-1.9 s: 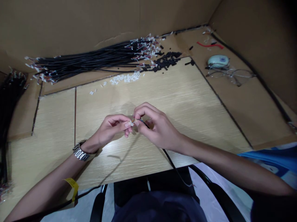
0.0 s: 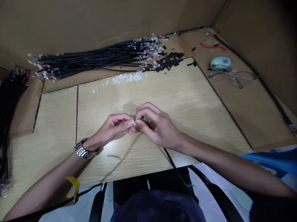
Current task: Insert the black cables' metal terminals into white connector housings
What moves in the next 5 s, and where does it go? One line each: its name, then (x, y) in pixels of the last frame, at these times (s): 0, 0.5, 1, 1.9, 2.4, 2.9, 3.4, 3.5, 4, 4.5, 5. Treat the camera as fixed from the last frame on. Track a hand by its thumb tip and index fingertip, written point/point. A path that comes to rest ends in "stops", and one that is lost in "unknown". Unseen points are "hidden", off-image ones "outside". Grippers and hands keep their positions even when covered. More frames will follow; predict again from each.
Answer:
left hand: (133, 123)/(136, 126) (134, 123)/(137, 127) (131, 119)/(132, 122) (132, 122)/(132, 126) (131, 124)/(131, 128) (132, 124)/(132, 128) (131, 127)/(134, 117) (131, 126)/(136, 119) (132, 124)/(135, 122) (133, 120)/(131, 123) (132, 120)/(131, 124)

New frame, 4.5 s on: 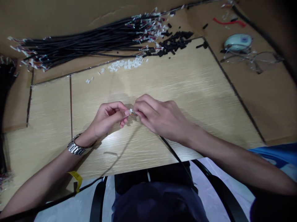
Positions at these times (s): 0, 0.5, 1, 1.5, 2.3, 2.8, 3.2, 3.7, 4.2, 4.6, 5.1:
black cable with metal terminals: (168, 146) (169, 147) (170, 147) (171, 147) (170, 148) (170, 150) (167, 147) (167, 150) (164, 147) stops
white connector housing: (131, 111) (131, 111) (131, 112) (131, 111) (132, 112) (132, 114) (130, 111) (128, 109) (126, 106) (127, 106) (129, 108)
left hand: (131, 112)/(129, 116) (130, 113)/(129, 116) (131, 113)/(129, 116) (131, 112)/(130, 115) (131, 113)/(130, 116) (132, 115)/(130, 119) (131, 111)/(128, 116) (130, 110)/(129, 114) (126, 106)/(126, 110) (127, 107)/(127, 111) (128, 108)/(128, 113)
right hand: (141, 111)/(137, 112) (141, 111)/(137, 111) (141, 111)/(137, 110) (138, 110)/(135, 111) (139, 113)/(137, 118) (137, 116)/(136, 119) (137, 114)/(134, 117) (132, 112)/(131, 101) (130, 112)/(130, 109) (127, 109)/(131, 108) (129, 110)/(133, 112)

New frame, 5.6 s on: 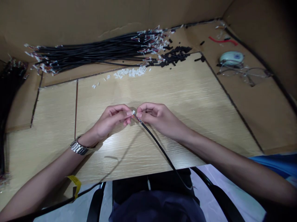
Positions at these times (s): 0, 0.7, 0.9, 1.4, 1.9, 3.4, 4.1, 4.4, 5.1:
black cable with metal terminals: (164, 152) (165, 155) (165, 155) (167, 158) (168, 160) (167, 155) stops
white connector housing: (134, 112) (132, 117) (133, 118) (133, 119) (132, 119) (134, 118) (136, 119) stops
left hand: (133, 112)/(132, 117) (135, 117)/(132, 127) (135, 118)/(134, 125) (133, 120)/(134, 121) (136, 117)/(133, 119) (134, 120)/(137, 121) (135, 122)/(139, 123) stops
right hand: (135, 115)/(137, 117) (137, 120)/(137, 122) (136, 121)/(136, 122) (138, 118)/(138, 121) (137, 116)/(137, 118) (140, 118)/(142, 121) (140, 120)/(142, 124) stops

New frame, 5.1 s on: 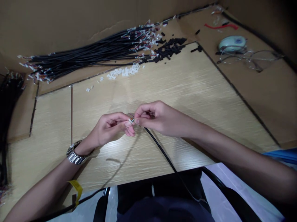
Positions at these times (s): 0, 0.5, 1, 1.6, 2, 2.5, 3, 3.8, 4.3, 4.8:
black cable with metal terminals: (168, 157) (168, 157) (169, 160) (170, 160) (169, 158) (169, 158) (167, 160) (158, 157) stops
right hand: (135, 122)/(136, 125) (135, 118)/(136, 122) (135, 119)/(137, 123) (136, 119)/(138, 124) (134, 119)/(136, 124) (132, 114)/(132, 113) (131, 116)/(132, 117) (130, 122)/(132, 117) (130, 122)/(129, 118) (131, 120)/(126, 119)

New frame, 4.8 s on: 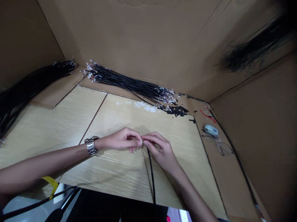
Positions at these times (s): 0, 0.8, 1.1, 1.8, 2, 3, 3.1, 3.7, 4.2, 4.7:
black cable with metal terminals: (153, 179) (153, 179) (153, 181) (153, 182) (153, 183) (153, 184) (152, 183) (151, 184) (151, 183) (154, 187)
white connector housing: (141, 142) (141, 142) (141, 143) (141, 141) (141, 140) (141, 139) (141, 138) (140, 138) (141, 133) (142, 134)
left hand: (143, 145)/(142, 147) (143, 144)/(142, 147) (142, 146)/(142, 148) (142, 142)/(141, 146) (142, 142)/(141, 145) (143, 140)/(141, 144) (143, 139)/(141, 143) (142, 139)/(140, 143) (143, 135)/(141, 139) (143, 134)/(140, 140)
right hand: (144, 141)/(140, 138) (145, 141)/(145, 142) (144, 141)/(143, 141) (148, 137)/(147, 140) (147, 138)/(145, 140) (147, 137)/(146, 136) (146, 138)/(146, 139) (146, 138)/(144, 140) (141, 143)/(141, 132) (142, 140)/(138, 135)

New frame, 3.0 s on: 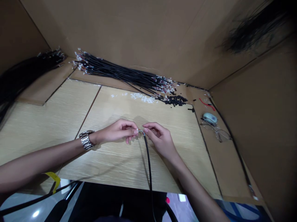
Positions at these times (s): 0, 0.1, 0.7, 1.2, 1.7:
right hand: (143, 129)/(143, 128) (143, 130)/(143, 130) (142, 129)/(141, 132) (138, 135)/(138, 124) (139, 131)/(135, 127)

